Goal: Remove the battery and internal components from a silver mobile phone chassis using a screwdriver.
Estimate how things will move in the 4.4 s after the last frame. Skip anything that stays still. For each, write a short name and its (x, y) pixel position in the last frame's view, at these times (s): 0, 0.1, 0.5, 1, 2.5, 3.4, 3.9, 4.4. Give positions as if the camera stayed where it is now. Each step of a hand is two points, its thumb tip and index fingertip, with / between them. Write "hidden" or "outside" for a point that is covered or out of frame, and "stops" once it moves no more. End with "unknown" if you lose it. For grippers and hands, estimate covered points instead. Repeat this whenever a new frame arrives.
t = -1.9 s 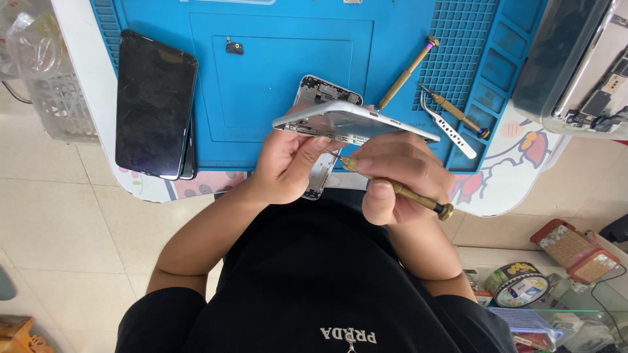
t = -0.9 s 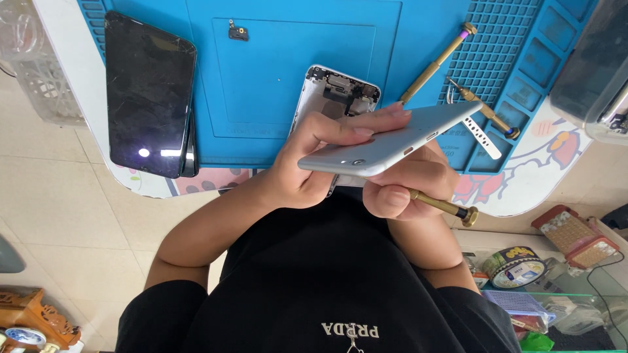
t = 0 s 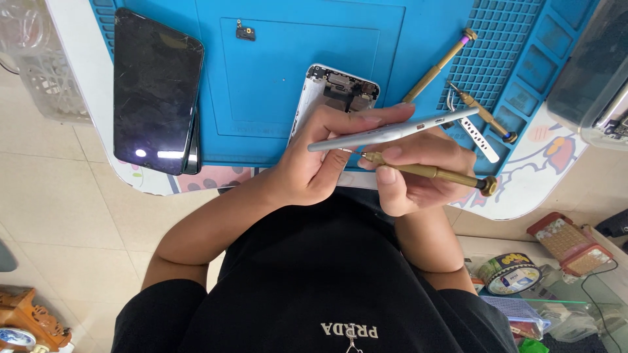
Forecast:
silver phone chassis: (391, 131) (391, 131) (391, 128) (391, 127) (393, 113) (385, 111) stops
brass precision screwdriver with black band: (424, 171) (429, 171) (416, 174) (413, 174) (417, 172) (399, 174) stops
left hand: (352, 144)/(365, 126) (352, 147)/(365, 127) (353, 142)/(366, 124) (352, 139)/(363, 124) (352, 138)/(359, 119) (333, 134)/(342, 109) stops
right hand: (381, 166)/(399, 153) (388, 169)/(402, 149) (376, 163)/(393, 149) (373, 158)/(391, 147) (372, 165)/(402, 150) (355, 160)/(383, 153) (350, 158)/(377, 152) (351, 157)/(376, 153)

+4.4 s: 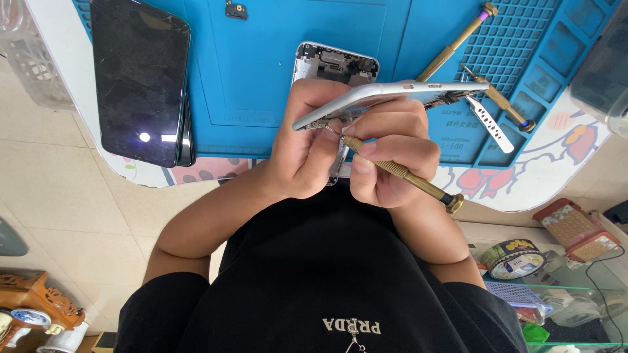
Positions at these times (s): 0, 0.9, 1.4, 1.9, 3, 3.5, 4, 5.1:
silver phone chassis: (387, 100) (389, 106) (396, 125) (395, 119) (397, 115) (379, 125) (367, 150) (362, 136)
brass precision screwdriver with black band: (397, 171) (406, 167) (423, 156) (417, 145) (424, 149) (547, 252) (421, 132) (395, 115)
left hand: (333, 125)/(342, 94) (338, 127)/(349, 108) (345, 146)/(366, 118) (346, 145)/(361, 115) (350, 138)/(359, 115) (330, 121)/(340, 65) (329, 120)/(363, 53) (333, 117)/(351, 42)
right hand: (350, 150)/(377, 146) (359, 151)/(383, 143) (370, 147)/(394, 132) (350, 141)/(381, 132) (362, 138)/(387, 121) (508, 250)/(522, 211) (409, 121)/(422, 111) (398, 109)/(404, 113)

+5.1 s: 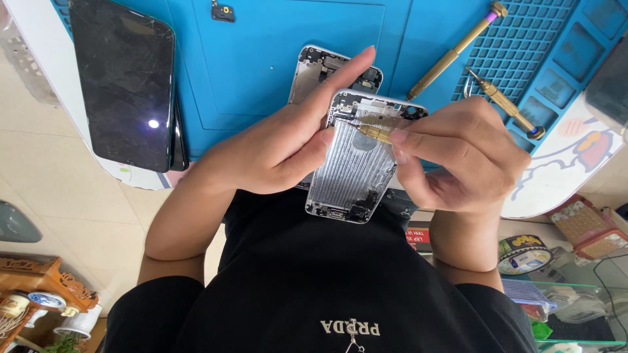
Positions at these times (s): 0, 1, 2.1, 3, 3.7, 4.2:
silver phone chassis: (359, 157) (362, 155) (367, 151) (367, 154) (366, 146) (372, 194)
brass precision screwdriver with black band: (394, 138) (396, 136) (402, 144) (383, 160) (392, 148) (407, 193)
left hand: (329, 135)/(347, 60) (333, 132)/(353, 62) (331, 138)/(353, 59) (322, 146)/(334, 78) (327, 142)/(340, 64) (345, 195)/(367, 116)
right hand: (398, 131)/(403, 137) (390, 130)/(400, 133) (395, 150)/(424, 142) (387, 161)/(397, 164) (391, 148)/(405, 148) (409, 195)/(421, 188)

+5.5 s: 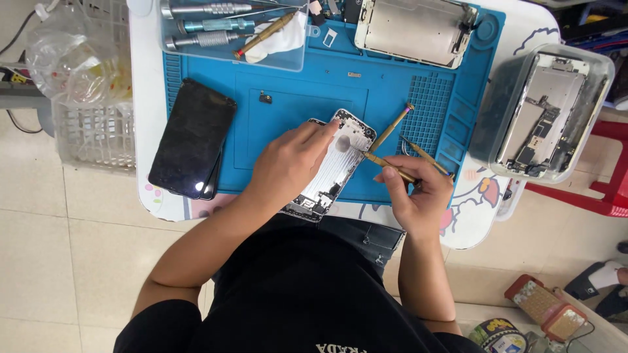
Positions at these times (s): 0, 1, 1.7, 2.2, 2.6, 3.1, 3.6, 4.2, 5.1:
brass precision screwdriver with black band: (389, 168) (328, 135) (358, 138) (355, 139) stops
left hand: (329, 146)/(336, 120) (262, 117)/(268, 101) (311, 145)/(303, 117) (310, 138)/(303, 125) (309, 138)/(298, 127) (310, 136)/(299, 128) (310, 137)/(299, 129) (315, 145)/(303, 128) (313, 142)/(301, 130)
right hand: (388, 166)/(390, 162) (319, 134)/(319, 126) (356, 136)/(357, 131) stops

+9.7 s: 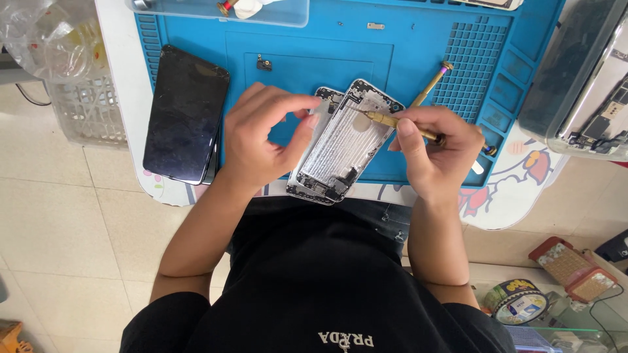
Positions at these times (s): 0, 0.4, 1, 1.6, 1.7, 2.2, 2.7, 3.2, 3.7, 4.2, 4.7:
silver phone chassis: (349, 140) (363, 134) (376, 153) (352, 156) (350, 154) (363, 138) (332, 135) (310, 140) (308, 142) (307, 145) (306, 148)
brass precision screwdriver with black band: (400, 125) (420, 135) (457, 138) (430, 118) (428, 120) (420, 123) (425, 123) (393, 143) (361, 156) (362, 157) (355, 140)
left hand: (317, 119)/(313, 103) (376, 190)/(331, 90) (348, 187)/(364, 124) (333, 156)/(344, 135) (334, 150)/(339, 129) (343, 148)/(338, 123) (314, 158)/(314, 106) (298, 79)/(292, 103) (298, 82)/(293, 104) (297, 84)/(297, 106) (297, 87)/(299, 105)
right hand: (403, 121)/(401, 120) (428, 134)/(423, 128) (448, 131)/(450, 120) (405, 125)/(401, 116) (397, 127)/(397, 119) (385, 129)/(384, 120) (387, 126)/(391, 115) (361, 146)/(359, 137) (336, 157)/(331, 148) (337, 158)/(332, 149) (330, 152)/(325, 144)

